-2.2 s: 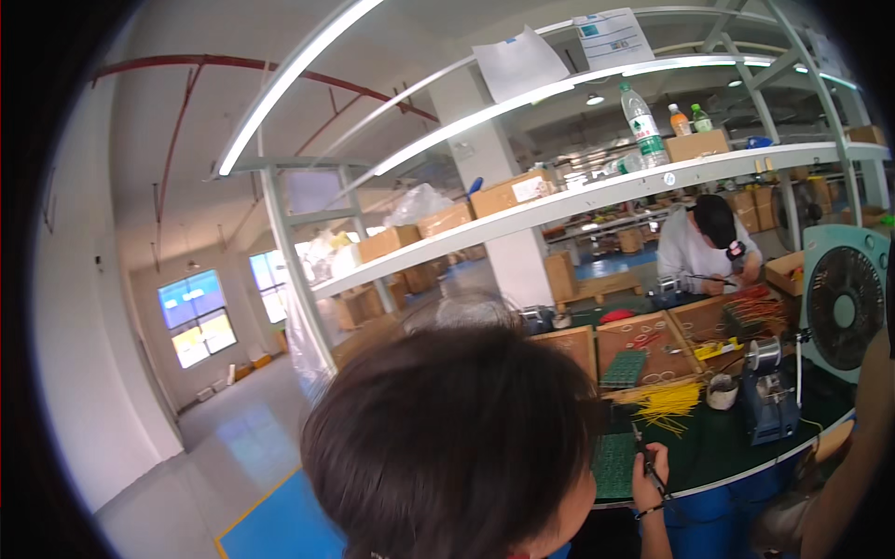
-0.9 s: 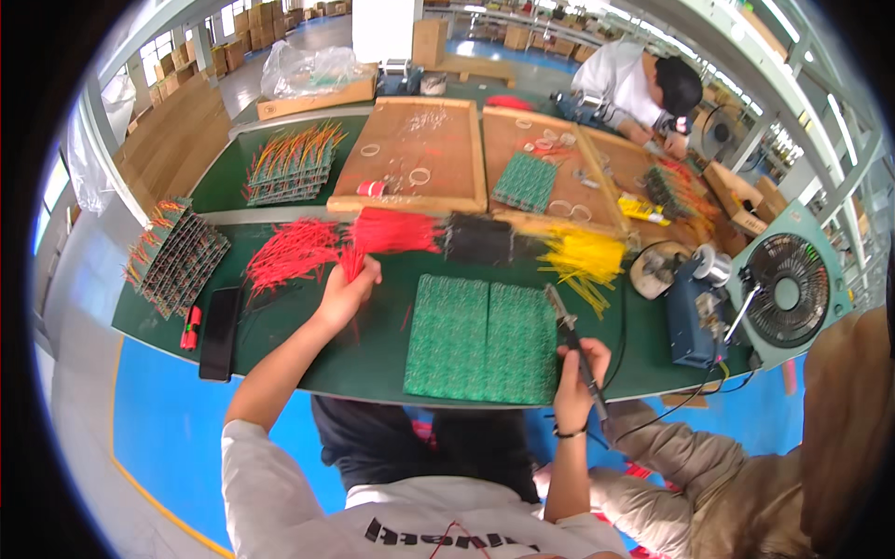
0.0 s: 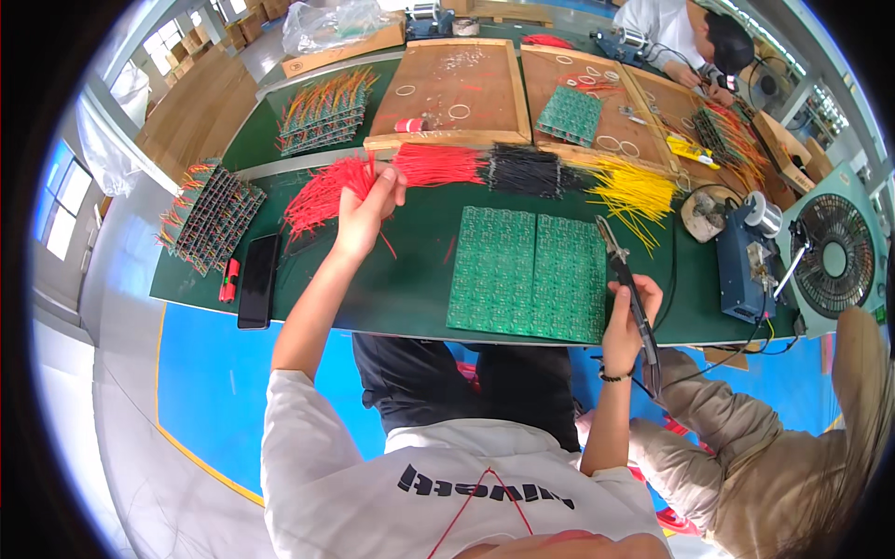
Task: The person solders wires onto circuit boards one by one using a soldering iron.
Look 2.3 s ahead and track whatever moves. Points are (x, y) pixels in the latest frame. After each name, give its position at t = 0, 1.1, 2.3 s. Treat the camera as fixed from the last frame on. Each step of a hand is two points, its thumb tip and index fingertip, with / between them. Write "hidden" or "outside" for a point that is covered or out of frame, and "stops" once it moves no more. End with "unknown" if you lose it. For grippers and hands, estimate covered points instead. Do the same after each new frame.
bunch of red wires: (364, 182) (271, 257) (312, 153)
left hand: (391, 170)/(402, 181) (309, 206)/(328, 155) (244, 335)/(217, 288)

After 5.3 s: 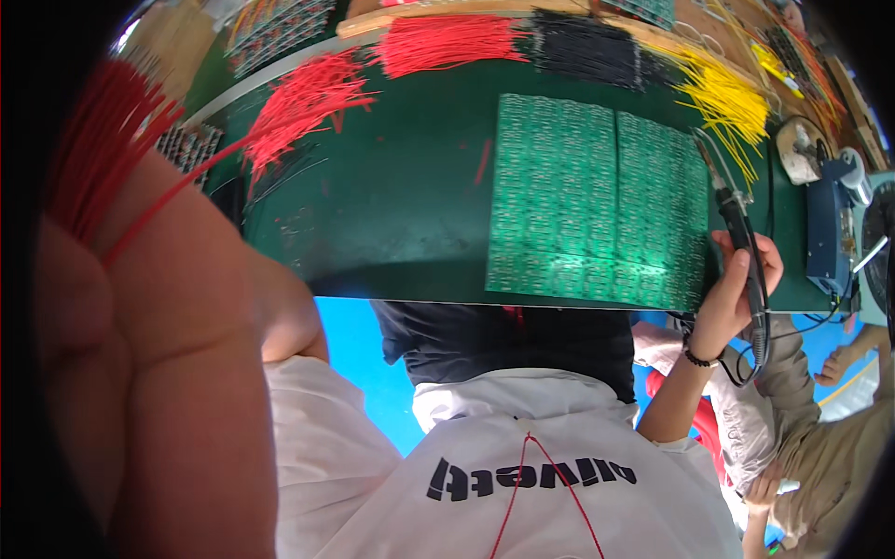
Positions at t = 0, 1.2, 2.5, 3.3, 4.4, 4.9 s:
soldering iron with solder feed tube: (736, 224) (691, 46) (620, 107) (633, 134) (618, 142) (625, 138)
bunch of red wires: (101, 154) (508, 155) (449, 183) (462, 173) (468, 171) (472, 173)
right hand: (739, 248)/(751, 235) (715, 53)/(701, 49) (635, 109)/(655, 99) (661, 114)/(672, 119) (646, 118)/(660, 128) (647, 113)/(663, 124)

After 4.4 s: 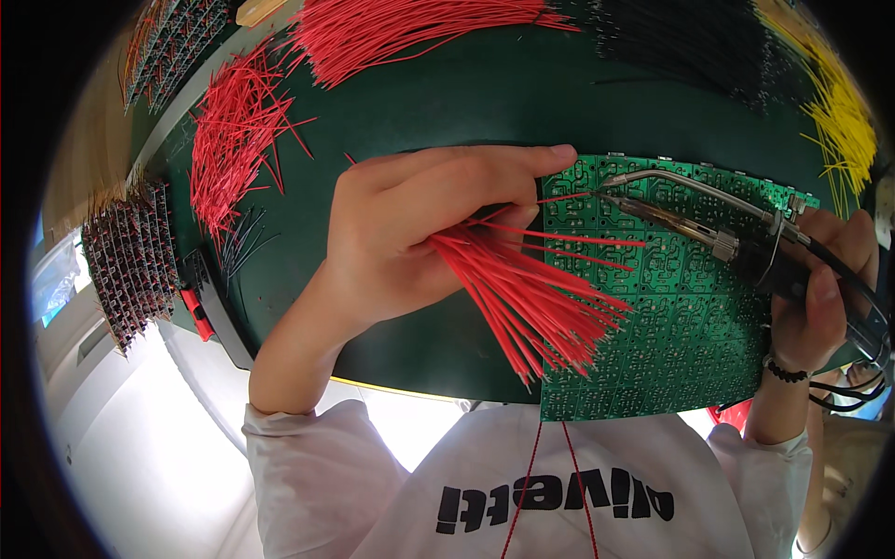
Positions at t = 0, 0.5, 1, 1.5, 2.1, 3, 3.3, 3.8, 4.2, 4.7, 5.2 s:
soldering iron with solder feed tube: (762, 261) (776, 262) (814, 261) (855, 264) (799, 264) (781, 269) (777, 270) (774, 278) (786, 283) (828, 303) (868, 272)
bunch of red wires: (515, 289) (522, 287) (229, 182) hidden (497, 273) (504, 280) (504, 278) (501, 280) (508, 266) (464, 237) (214, 151)
green circuit board panel: (618, 286) (618, 286) (618, 286) (618, 286) (613, 299) (617, 304) (618, 305) (616, 319) (628, 324) (632, 366) (632, 366)
left hand: (514, 225)/(520, 194) (512, 200)/(513, 198) (347, 113)/(403, 102) unknown
right hand: (822, 279)/(822, 264) (827, 273)/(831, 266) (876, 286)/(867, 282) unknown

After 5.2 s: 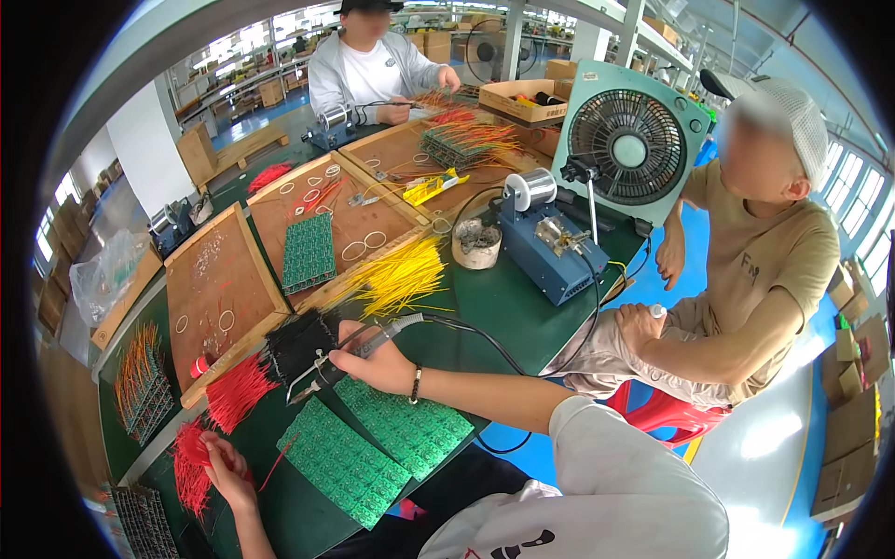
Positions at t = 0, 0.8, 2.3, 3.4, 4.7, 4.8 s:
soldering iron with solder feed tube: (357, 348) (355, 345) (353, 345) (356, 367) (352, 377) (352, 376)
bunch of red wires: (200, 450) (235, 446) (275, 450) (292, 439) stops
left hand: (208, 443)/(216, 434) (245, 433)/(245, 430) (281, 438)/(277, 430) (296, 440)/(289, 433) stops
right hand: (332, 359)/(350, 357) (336, 347)/(353, 347) (335, 346)/(356, 339) (349, 348)/(368, 347) (344, 357)/(367, 356) (344, 356)/(366, 355)

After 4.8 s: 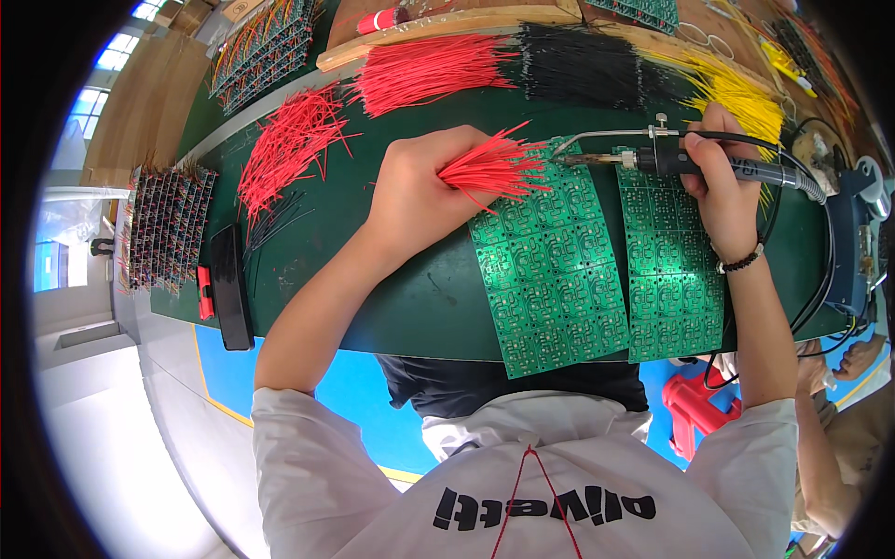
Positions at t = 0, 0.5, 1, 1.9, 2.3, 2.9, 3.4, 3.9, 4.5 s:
soldering iron with solder feed tube: (668, 161) (679, 158) (678, 144) (708, 135) (687, 135) (697, 156) (696, 157) (694, 158) (703, 152)
bunch of red wires: (492, 166) (487, 166) (344, 93) (476, 105) (495, 137) (509, 151) (515, 150) stops
left hand: (492, 173)/(488, 159) (490, 170)/(496, 154) (378, 77)/(413, 72) (492, 126)/(481, 104) (509, 150)/(503, 126) (516, 154)/(513, 138) (527, 155)/(519, 136) stops
right hand: (690, 130)/(709, 156) (696, 129)/(712, 150) (691, 121)/(705, 141) (721, 114)/(722, 115) (706, 113)/(716, 122) (727, 133)/(729, 146) (724, 134)/(729, 156) (721, 133)/(725, 156) (731, 128)/(741, 156)

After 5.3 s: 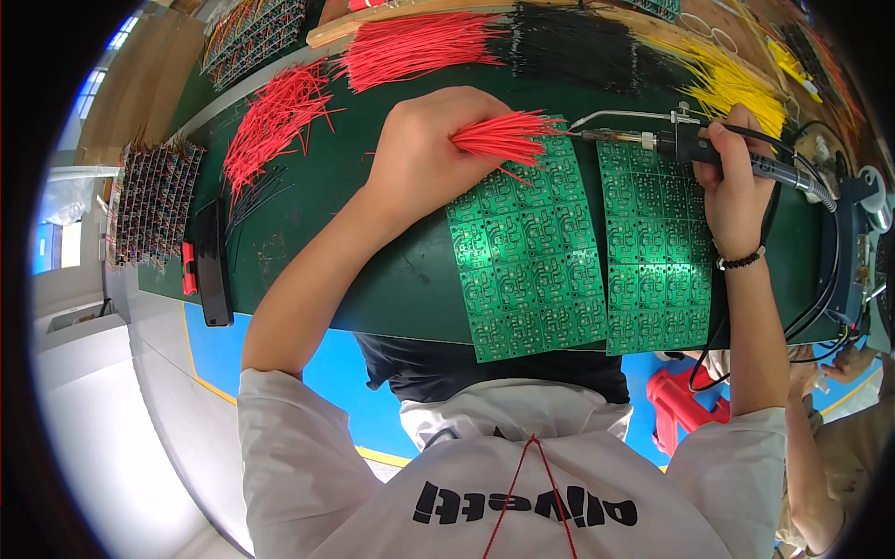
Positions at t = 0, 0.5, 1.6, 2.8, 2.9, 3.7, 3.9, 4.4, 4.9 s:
soldering iron with solder feed tube: (685, 145) (698, 139) (723, 138) (708, 165) (707, 168) (708, 179) (706, 180) (713, 171) (687, 148)
bunch of red wires: (501, 138) (500, 137) (521, 100) (517, 199) (516, 201) (520, 204) (522, 201) (524, 196) (472, 173)
left hand: (505, 139)/(508, 115) (502, 132)/(505, 111) (496, 111)/(493, 90) (512, 158)/(518, 131) (512, 161)/(518, 134) (514, 167)/(519, 139) unknown
right hand: (713, 120)/(723, 147) (728, 119)/(736, 144) (731, 113)/(743, 139) (737, 139)/(735, 137) (739, 144)/(737, 142) (735, 147)/(740, 161) (735, 151)/(738, 162) (738, 142)/(745, 156) (690, 131)/(709, 147)

